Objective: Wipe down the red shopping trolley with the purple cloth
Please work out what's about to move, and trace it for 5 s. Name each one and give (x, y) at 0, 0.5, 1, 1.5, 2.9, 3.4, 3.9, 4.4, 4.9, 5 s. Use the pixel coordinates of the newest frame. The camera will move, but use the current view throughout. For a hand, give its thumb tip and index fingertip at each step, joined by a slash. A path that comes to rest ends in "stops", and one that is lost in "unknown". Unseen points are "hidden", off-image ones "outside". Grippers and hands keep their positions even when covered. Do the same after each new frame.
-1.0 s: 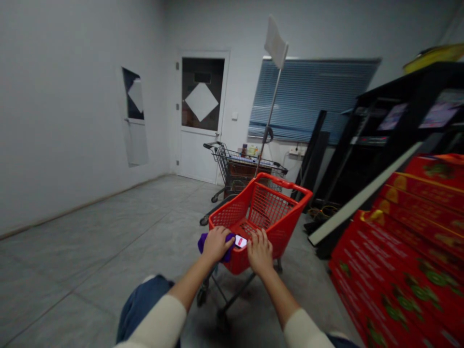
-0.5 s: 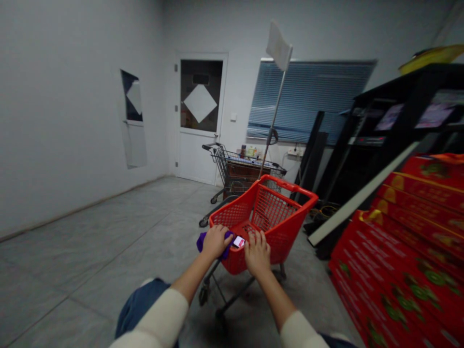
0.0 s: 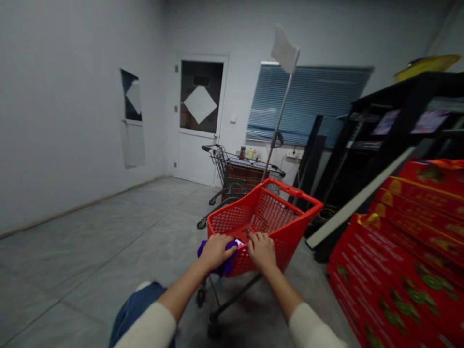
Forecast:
red shopping trolley: (260, 229) (256, 232) (257, 236) (259, 235) (261, 237) (261, 239) (262, 240) (259, 241) stops
purple cloth: (217, 257) (209, 247) (200, 246) (222, 242) (230, 241) (208, 242) (219, 237) (238, 238) (221, 234) (227, 235)
left hand: (236, 247)/(234, 243) (230, 231)/(223, 231) (216, 234)/(213, 232) (241, 229)/(235, 229) (250, 229)/(243, 228) (226, 227)/(221, 227) (236, 226)/(231, 225) (256, 228)/(249, 226) (239, 224)/(233, 223) (245, 225)/(239, 224)
right hand: (252, 240)/(250, 236) (246, 232)/(245, 226) (257, 229)/(257, 227) (258, 230)/(256, 226) (259, 230)/(258, 229) (257, 230)/(256, 229) (274, 229)/(274, 231) (272, 231)/(272, 235) (267, 230)/(266, 234) (266, 230)/(265, 233)

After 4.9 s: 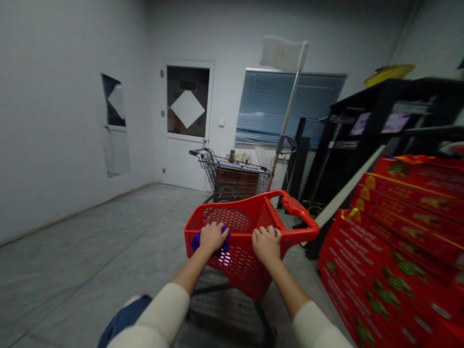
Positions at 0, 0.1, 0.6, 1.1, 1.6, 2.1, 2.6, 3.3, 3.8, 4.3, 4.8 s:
red shopping trolley: (245, 244) (244, 244) (242, 243) (240, 243) (240, 242) (241, 241) (241, 241) (241, 242) (240, 237) (241, 233) (241, 233)
purple cloth: (210, 240) (216, 240) (218, 238) (243, 240) (240, 239) (224, 238) (240, 240) (257, 240) (249, 236) (236, 233) (241, 233)
left hand: (228, 228)/(222, 227) (234, 228)/(228, 227) (232, 226)/(227, 226) (260, 227)/(254, 226) (256, 225)/(250, 224) (238, 224)/(234, 224) (253, 225)/(248, 224) (271, 228)/(266, 225) (263, 223)/(259, 222) (250, 218)/(248, 219) (251, 218)/(251, 219)
right hand: (255, 231)/(255, 236) (255, 231)/(254, 235) (274, 227)/(273, 224) (274, 228)/(273, 229) (270, 227)/(269, 229) (271, 227)/(271, 230) (274, 229)/(272, 224) (288, 229)/(288, 223) (273, 230)/(273, 220) (284, 227)/(281, 215) (280, 229)/(279, 215)

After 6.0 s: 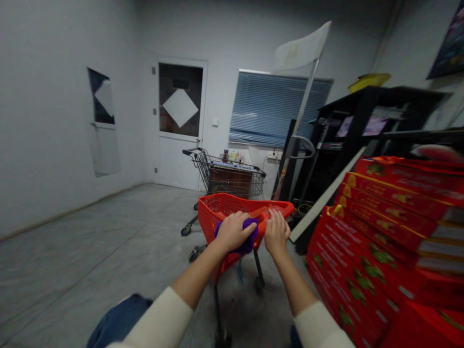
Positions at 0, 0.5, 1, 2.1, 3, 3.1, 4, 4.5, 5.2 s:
purple cloth: (239, 237) (225, 235) (220, 229) (217, 225) (202, 224) (203, 225) (213, 221) (209, 219) (213, 220)
left hand: (255, 223)/(251, 222) (241, 219)/(237, 220) (229, 210)/(228, 214) (241, 215)/(235, 213) (222, 210)/(217, 207) (223, 210)/(218, 207) (235, 208)/(228, 206) (230, 206)/(223, 204) (236, 208)/(229, 205)
right hand: (270, 220)/(269, 210) (262, 221)/(264, 211) (260, 221)/(262, 211) (256, 216)/(256, 209) (248, 215)/(251, 209) (248, 215)/(249, 209) (251, 214)/(252, 208) stops

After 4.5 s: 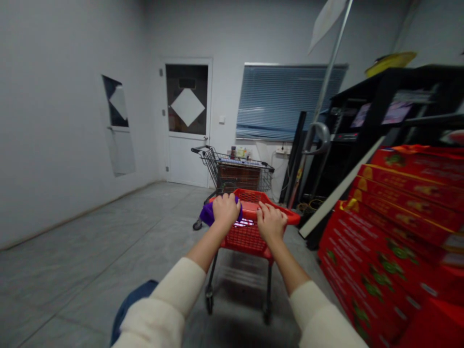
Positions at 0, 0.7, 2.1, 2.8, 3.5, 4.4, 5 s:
purple cloth: (219, 213) (223, 214) (225, 213) (232, 215) (234, 215) (231, 213) (229, 215)
left hand: (239, 200)/(232, 199) (244, 202)/(237, 200) (247, 203)/(240, 201) (256, 206)/(249, 203) (257, 208)/(250, 204) (248, 205)/(243, 202) (247, 207)/(243, 204)
right hand: (260, 208)/(260, 202) (262, 209)/(262, 203) (261, 210)/(260, 203) (277, 214)/(272, 213) (270, 214)/(266, 209) (271, 219)/(268, 209) (263, 220)/(264, 209)

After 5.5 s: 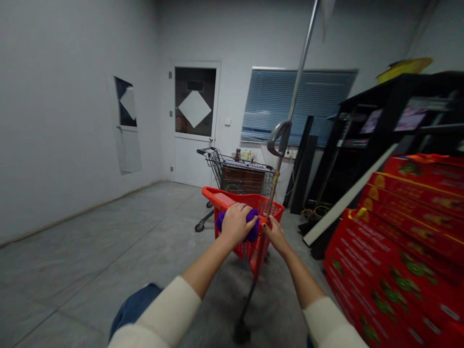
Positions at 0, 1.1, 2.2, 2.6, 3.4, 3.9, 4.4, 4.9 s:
red shopping trolley: hidden (251, 228) (251, 233) (249, 233) (247, 236) stops
purple cloth: (239, 225) (214, 221) (208, 222) (217, 230) (206, 231) (208, 231) (216, 227) (219, 231)
left hand: (256, 216)/(251, 211) (231, 210)/(229, 206) (225, 231)/(233, 224) (235, 240)/(240, 234) (221, 235)/(227, 227) (223, 235)/(230, 227) (236, 229)/(237, 221) (235, 231)/(237, 222)

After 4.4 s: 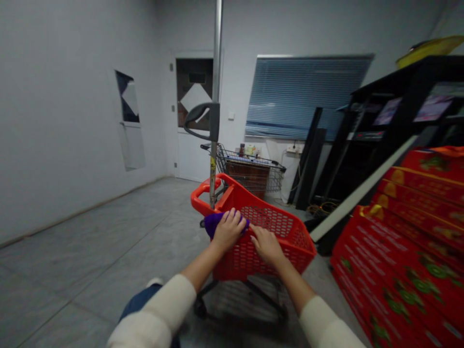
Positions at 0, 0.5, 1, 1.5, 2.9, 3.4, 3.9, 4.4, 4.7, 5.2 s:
red shopping trolley: (253, 233) (252, 233) (245, 233) (245, 228) (247, 218) (250, 219) (251, 217) (253, 216) (252, 215) (252, 213)
purple cloth: (223, 225) (226, 229) (214, 221) (216, 211) (230, 223) (236, 230) (238, 235) (243, 234) (243, 225) (249, 224)
left hand: (243, 227)/(244, 219) (243, 229)/(244, 220) (225, 219)/(220, 209) (224, 209)/(220, 199) (242, 224)/(240, 218) (245, 231)/(243, 225) (246, 234)/(244, 228) (251, 233)/(250, 227) (252, 226)/(250, 219) (259, 224)/(256, 218)
right hand: (254, 236)/(251, 225) (256, 239)/(255, 226) (249, 246)/(241, 227) (244, 246)/(236, 223) (260, 247)/(245, 235) (264, 245)/(249, 235) (267, 250)/(252, 238) (273, 251)/(258, 242) (272, 250)/(257, 239) (282, 254)/(266, 240)

